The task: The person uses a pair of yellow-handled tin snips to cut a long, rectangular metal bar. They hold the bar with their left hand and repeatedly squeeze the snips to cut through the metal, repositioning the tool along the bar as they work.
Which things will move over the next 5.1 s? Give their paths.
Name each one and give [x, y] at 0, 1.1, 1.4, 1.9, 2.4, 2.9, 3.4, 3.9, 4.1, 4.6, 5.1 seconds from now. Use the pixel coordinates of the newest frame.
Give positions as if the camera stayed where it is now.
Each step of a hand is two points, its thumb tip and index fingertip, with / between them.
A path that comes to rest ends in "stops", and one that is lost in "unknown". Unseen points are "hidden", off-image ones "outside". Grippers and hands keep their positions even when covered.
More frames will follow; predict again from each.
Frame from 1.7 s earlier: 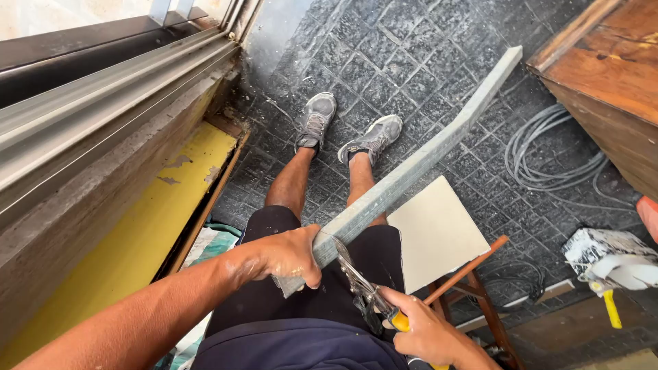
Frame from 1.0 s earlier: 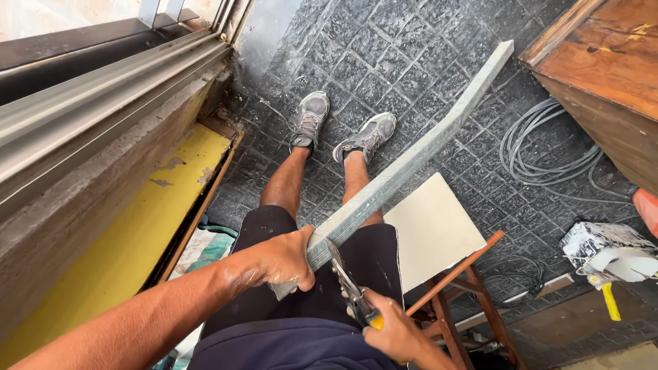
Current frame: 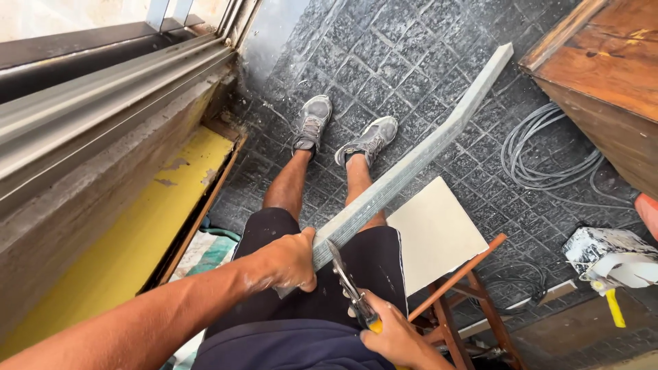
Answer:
long bent gray metal bar: [405, 171] [399, 164] [401, 169] [404, 170] [401, 171] [418, 179] [396, 200] [442, 234] [450, 261] outside outside
yellow-handled tin snips: [357, 298] [348, 289] [340, 287] [346, 282] [338, 279] [380, 321] [471, 353] outside outside [458, 316] outside
left hand: [306, 287]/[308, 254] [298, 287]/[298, 248] [292, 282]/[297, 245] [301, 275]/[305, 239] [298, 275]/[301, 238] [315, 286]/[316, 270] [315, 309]/[310, 301] [324, 328]/[339, 304] [317, 353]/[315, 328] outside outside
right hand: [365, 330]/[345, 298] [351, 317]/[343, 308] [342, 317]/[338, 306] [338, 309]/[340, 295] [329, 299]/[329, 291] [388, 369]/[368, 295] outside/[452, 361] outside/[444, 366] outside/[450, 366] [474, 309]/[459, 304] outside

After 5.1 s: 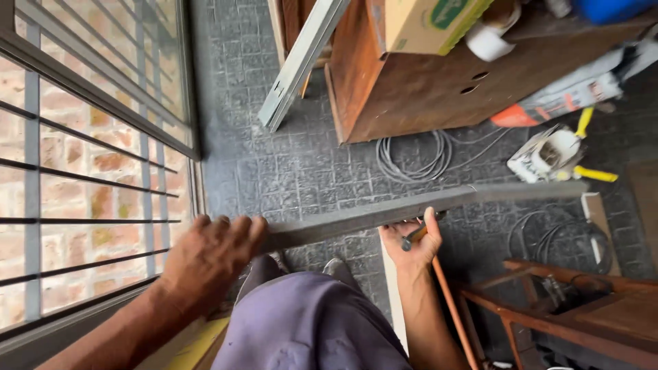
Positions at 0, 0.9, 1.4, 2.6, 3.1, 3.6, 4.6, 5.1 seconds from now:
long bent gray metal bar: [401, 209] [421, 195] [362, 158] [357, 167] [328, 174] [335, 165] [322, 160] [323, 155]
yellow-handled tin snips: [416, 228] [430, 222] [380, 190] [365, 203] [307, 251] [300, 234] [297, 216] [304, 229]
left hand: [242, 247]/[256, 222] [251, 220]/[256, 187] [242, 157]/[258, 144] [244, 196]/[248, 182] [236, 195]/[240, 189] [231, 195]/[238, 187] [225, 190]/[235, 186] [234, 183]/[242, 180]
right hand: [428, 208]/[416, 196] [451, 190]/[429, 183] [409, 169]/[392, 169] [371, 214]/[363, 197] [292, 271]/[298, 255] [284, 248]/[296, 226] [297, 235]/[303, 219] [299, 250]/[308, 231]

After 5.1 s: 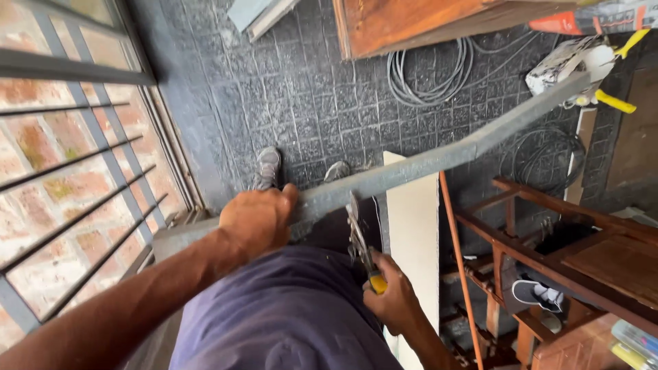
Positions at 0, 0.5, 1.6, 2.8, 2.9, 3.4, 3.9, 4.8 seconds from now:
long bent gray metal bar: [393, 174] [413, 181] [419, 183] [419, 182] [418, 181] stops
yellow-handled tin snips: [365, 254] [372, 261] [376, 268] [371, 271] [370, 269] [367, 266] stops
left hand: [281, 219]/[285, 206] [289, 227]/[298, 217] [288, 250]/[290, 227] [282, 254]/[283, 230] [284, 256]/[285, 231] [279, 254]/[280, 229] stops
right hand: [367, 287]/[366, 251] [364, 300]/[361, 259] [368, 309]/[377, 253] [361, 312]/[371, 254] [360, 311]/[371, 255] [353, 310]/[369, 253] stops

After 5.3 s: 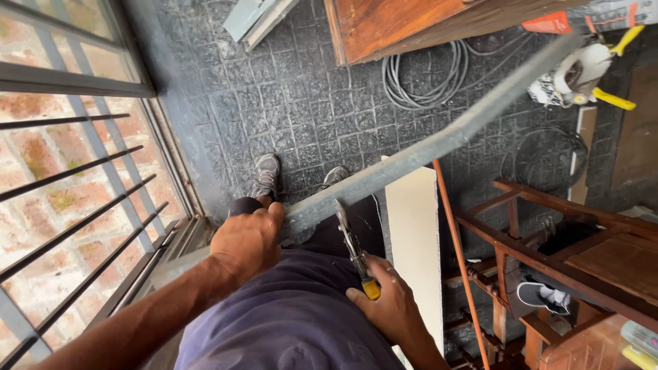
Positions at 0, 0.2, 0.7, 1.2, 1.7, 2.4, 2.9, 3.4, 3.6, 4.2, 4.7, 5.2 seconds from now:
long bent gray metal bar: [380, 173] [386, 172] [406, 163] [391, 164] [413, 171] [411, 167] [386, 160] [377, 169] [380, 163] [390, 166] [400, 174] [410, 172]
yellow-handled tin snips: [357, 257] [362, 256] [377, 246] [370, 246] [384, 255] [380, 252] [363, 241] [363, 240] [365, 236] [363, 239] [378, 247] [380, 242]
left hand: [267, 240]/[272, 225] [275, 239]/[279, 226] [297, 231]/[299, 215] [287, 226]/[292, 209] [296, 225]/[303, 213] [294, 232]/[300, 215] [279, 228]/[285, 214] [288, 236]/[288, 222] [290, 234]/[290, 220] [290, 227]/[292, 210] [301, 232]/[305, 217] [305, 227]/[310, 207]
right hand: [350, 291]/[361, 255] [357, 288]/[369, 257] [371, 275]/[379, 257] [373, 278]/[375, 254] [400, 306]/[376, 265] [381, 291]/[383, 249] [369, 277]/[366, 236] [369, 278]/[366, 229] [372, 275]/[367, 225] [363, 275]/[368, 231] [379, 276]/[382, 244] [379, 277]/[381, 239]

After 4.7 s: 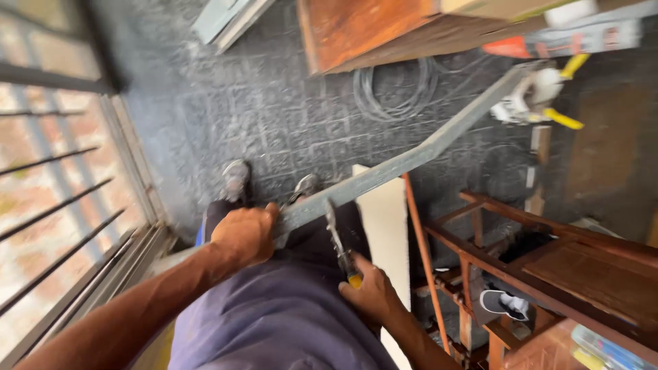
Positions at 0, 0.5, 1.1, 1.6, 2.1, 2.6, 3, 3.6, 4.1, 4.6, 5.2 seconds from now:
long bent gray metal bar: [365, 181] [374, 179] [370, 177] [381, 185] [378, 182] [388, 200] [373, 206] [357, 211] [358, 205] [367, 220] [363, 206]
yellow-handled tin snips: [343, 255] [346, 250] [338, 250] [356, 253] [353, 250] [367, 274] [344, 279] [337, 282] [333, 273] [348, 289] [335, 277]
left hand: [263, 239]/[268, 224] [267, 234]/[274, 214] [258, 225]/[268, 208] [278, 228]/[285, 212] [274, 228]/[287, 202] [282, 255]/[289, 238] [271, 254]/[278, 225] [265, 255]/[268, 241] [261, 251]/[266, 239] [260, 271]/[265, 255] [250, 261]/[259, 245]
right hand: [343, 284]/[348, 252] [344, 286]/[347, 247] [335, 282]/[338, 242] [350, 281]/[357, 266] [352, 278]/[350, 262] [376, 313]/[362, 288] [337, 312]/[347, 278] [326, 303]/[333, 279] [330, 300]/[337, 274] [351, 326]/[346, 280] [334, 315]/[330, 287]

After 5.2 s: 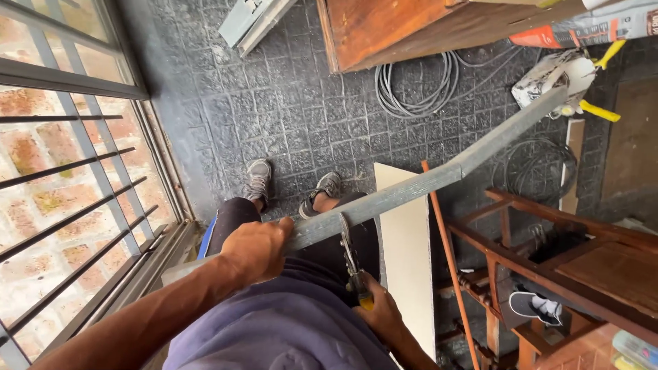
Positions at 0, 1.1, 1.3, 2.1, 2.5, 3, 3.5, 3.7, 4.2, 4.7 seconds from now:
long bent gray metal bar: [382, 199] [409, 208] [416, 209] [388, 190] [390, 196] [385, 208] [395, 198] [393, 198] [398, 197] [400, 191]
yellow-handled tin snips: [355, 271] [356, 266] [355, 269] [347, 266] [351, 271] [346, 278] [341, 273] [341, 274] [338, 266] [338, 257]
left hand: [272, 253]/[280, 237] [307, 266]/[309, 232] [295, 253]/[303, 231] [282, 249]/[290, 221] [280, 257]/[288, 228] [270, 256]/[278, 232] [264, 243]/[280, 222] [265, 244]/[276, 226] [263, 236]/[277, 222] [266, 232]/[278, 216]
right hand: [354, 309]/[349, 281] [344, 293]/[348, 272] [338, 293]/[348, 270] [340, 303]/[336, 265] [356, 320]/[351, 273] [355, 327]/[347, 263] [345, 321]/[343, 267] [340, 320]/[337, 267] [326, 300]/[328, 263] [325, 284]/[327, 267]

